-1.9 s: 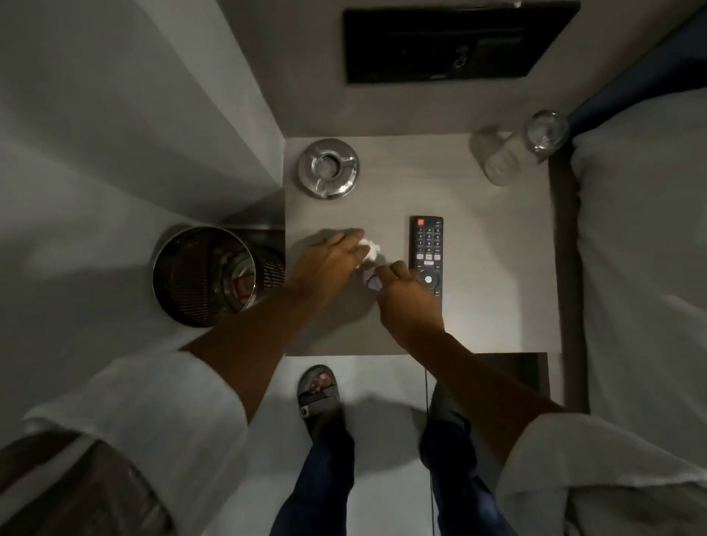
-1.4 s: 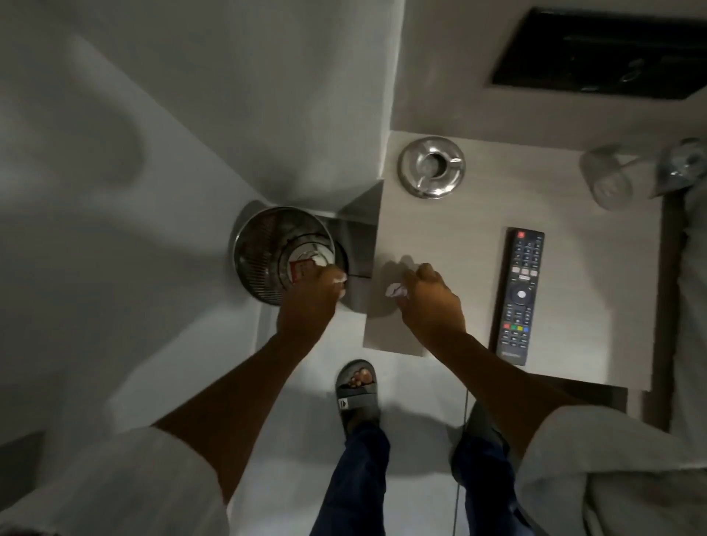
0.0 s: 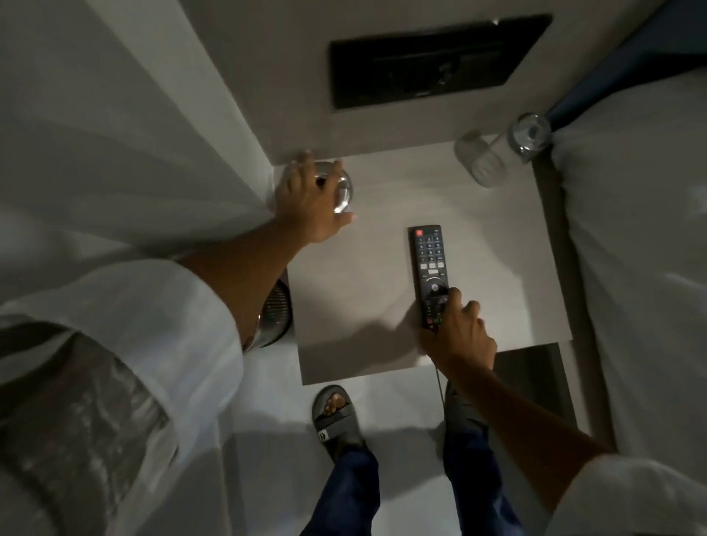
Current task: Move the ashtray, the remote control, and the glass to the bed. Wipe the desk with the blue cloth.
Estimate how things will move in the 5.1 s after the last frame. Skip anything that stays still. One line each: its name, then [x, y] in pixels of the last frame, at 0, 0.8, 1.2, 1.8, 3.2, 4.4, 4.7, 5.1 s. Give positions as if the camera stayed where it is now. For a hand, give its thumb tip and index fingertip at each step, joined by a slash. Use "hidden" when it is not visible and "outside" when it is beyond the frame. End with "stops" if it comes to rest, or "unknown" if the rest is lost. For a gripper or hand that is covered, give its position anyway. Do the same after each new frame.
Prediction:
round metal ashtray: [328, 186] [522, 311] outside outside outside stops
black remote control: [431, 282] [674, 340] outside outside outside hidden hidden hidden
clear drinking glass: [508, 149] [508, 149] [508, 149] [508, 149] outside outside hidden hidden
left hand: [349, 218]/[333, 161] [574, 364]/[549, 280] outside outside outside [582, 412]/[554, 374] outside outside
right hand: [417, 322]/[448, 298] [632, 404]/[676, 361] outside outside outside [672, 416]/[661, 362] outside outside

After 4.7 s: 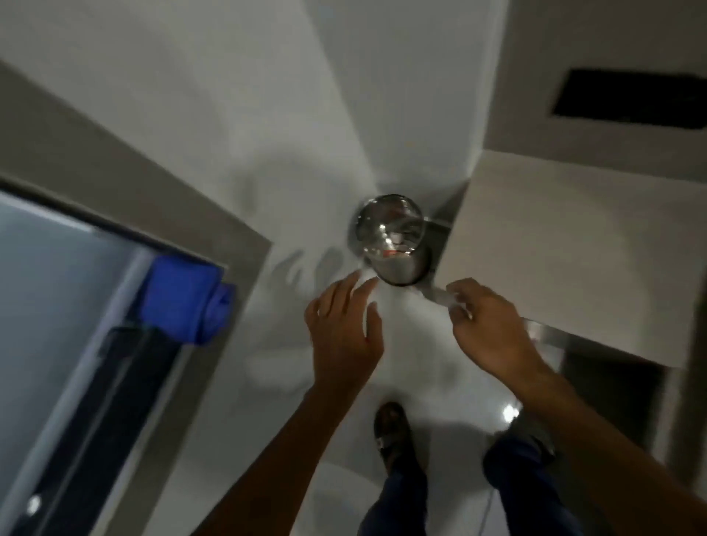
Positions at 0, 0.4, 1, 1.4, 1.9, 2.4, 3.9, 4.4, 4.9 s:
blue cloth: [186, 300] [183, 300] [327, 308] [568, 332] [601, 299] [556, 285] [542, 244] [622, 240] [675, 212]
left hand: [368, 306]/[370, 280] [164, 322]/[162, 309] [294, 298]/[280, 285] [547, 329]/[541, 311] [561, 301]/[549, 271] [491, 274]/[492, 247] [493, 273]/[491, 242] stops
right hand: [453, 308]/[446, 289] [203, 308]/[235, 312] [333, 311]/[333, 303] [588, 346]/[610, 318] [627, 303]/[644, 283] [525, 300]/[544, 279] [513, 256]/[529, 234] [589, 246]/[616, 227] [635, 214]/[673, 200]

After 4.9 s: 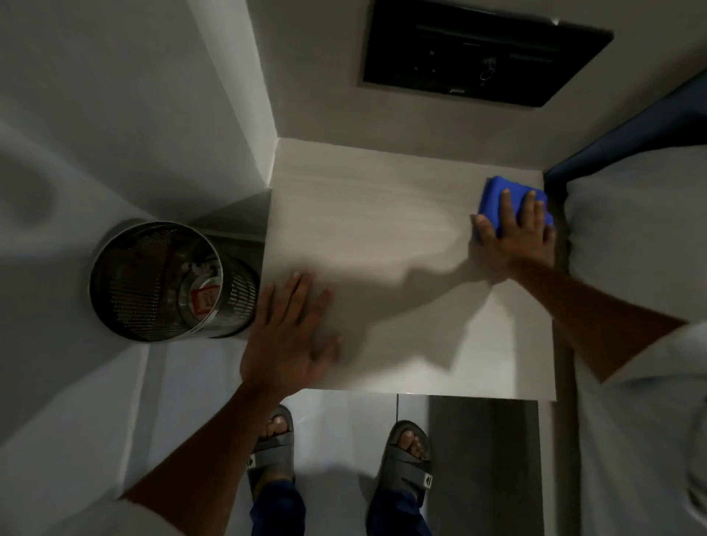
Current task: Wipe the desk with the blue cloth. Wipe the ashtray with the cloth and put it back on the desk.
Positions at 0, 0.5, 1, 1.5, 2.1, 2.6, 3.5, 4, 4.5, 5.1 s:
round metal ashtray: outside outside outside outside outside outside outside outside [588, 353] [351, 311]
blue cloth: [515, 210] [344, 175] [302, 307] [452, 333] [352, 292] [343, 426] outside outside outside [383, 366]
left hand: [336, 337]/[324, 286] [336, 330]/[326, 285] [279, 403]/[253, 346] [323, 399]/[305, 336] [311, 366]/[293, 324] [345, 426]/[331, 403] outside outside [631, 384]/[586, 338] [325, 341]/[333, 314]
right hand: [479, 217]/[509, 194] [310, 194]/[325, 159] [272, 346]/[278, 300] [420, 350]/[440, 312] [329, 308]/[336, 275] [364, 439]/[384, 402] outside outside outside [407, 436]/[355, 368]

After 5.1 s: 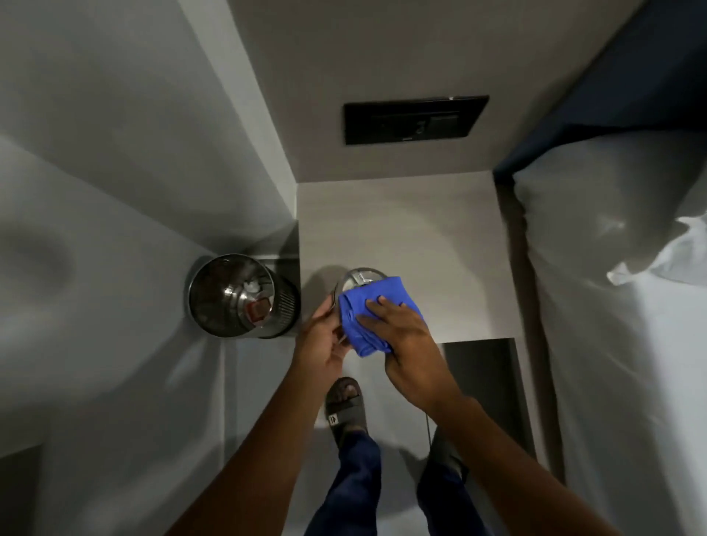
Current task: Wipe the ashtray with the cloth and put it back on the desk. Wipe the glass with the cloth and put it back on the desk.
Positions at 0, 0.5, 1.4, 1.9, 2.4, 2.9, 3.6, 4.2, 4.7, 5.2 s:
round metal ashtray: [360, 292] [342, 283] [325, 210] stops
clear drinking glass: outside outside outside outside outside outside [484, 356] [419, 307] [420, 284] [487, 195]
blue cloth: [378, 314] [368, 283] [446, 315] [665, 366] outside outside [519, 304] [498, 311] [516, 296] [575, 315]
left hand: [345, 308]/[348, 293] [337, 289]/[338, 276] [349, 223]/[319, 203] [646, 344]/[629, 318] outside outside [486, 343]/[482, 341] [430, 291]/[448, 305] [427, 262]/[425, 276] [487, 207]/[482, 180]
right hand: [396, 349]/[363, 318] [373, 313]/[356, 276] [459, 342]/[448, 299] [664, 353]/[661, 346] outside outside [529, 337]/[515, 295] [508, 356]/[504, 298] [522, 315]/[519, 276] [576, 321]/[581, 300]

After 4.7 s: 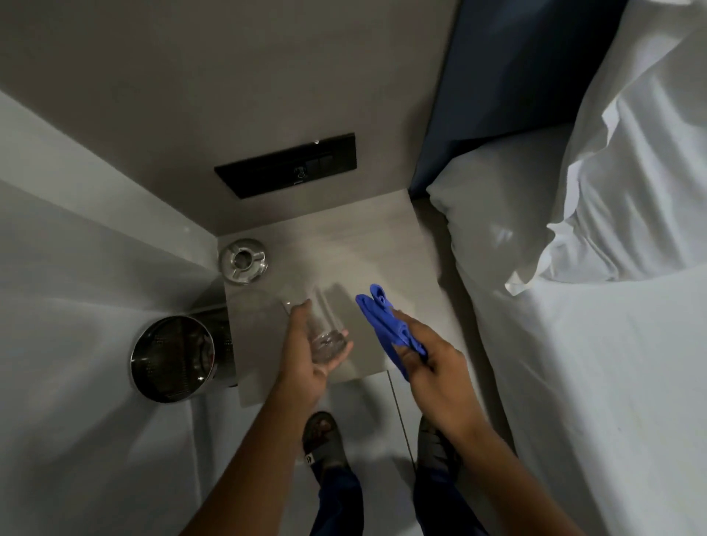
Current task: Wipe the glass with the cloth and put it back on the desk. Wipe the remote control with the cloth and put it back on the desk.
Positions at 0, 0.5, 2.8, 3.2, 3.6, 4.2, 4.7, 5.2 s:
black remote control: hidden hidden [482, 396] [343, 360] [309, 409] [282, 400] [288, 360] [333, 306]
clear drinking glass: [316, 325] [390, 216] [380, 208] stops
blue cloth: [390, 328] [455, 336] [499, 310] [372, 443] [393, 405] [274, 378] [340, 406] [398, 345]
left hand: [318, 302]/[324, 315] [391, 228]/[383, 202] [470, 394]/[479, 370] [330, 379]/[353, 356] [335, 407]/[329, 395] [277, 389]/[281, 357] [308, 353]/[302, 347] [352, 321]/[325, 313]
right hand: [400, 346]/[389, 308] [462, 340]/[452, 322] [514, 374]/[490, 309] [407, 509]/[359, 436] [424, 450]/[396, 395] [304, 414]/[273, 376] [350, 396]/[332, 382] [405, 331]/[398, 328]

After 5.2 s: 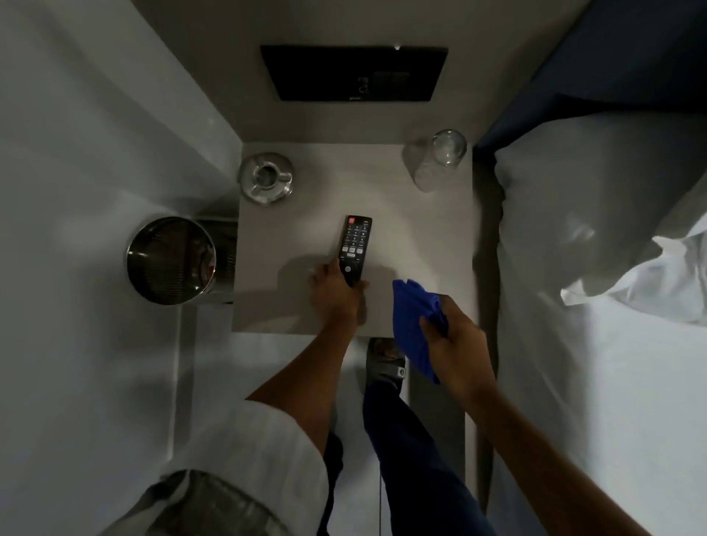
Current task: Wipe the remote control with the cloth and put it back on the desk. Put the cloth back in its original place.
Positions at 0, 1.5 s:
black remote control: [351, 260] outside
blue cloth: [416, 326] outside
left hand: [367, 281]/[339, 264] outside
right hand: [427, 314]/[421, 308] outside

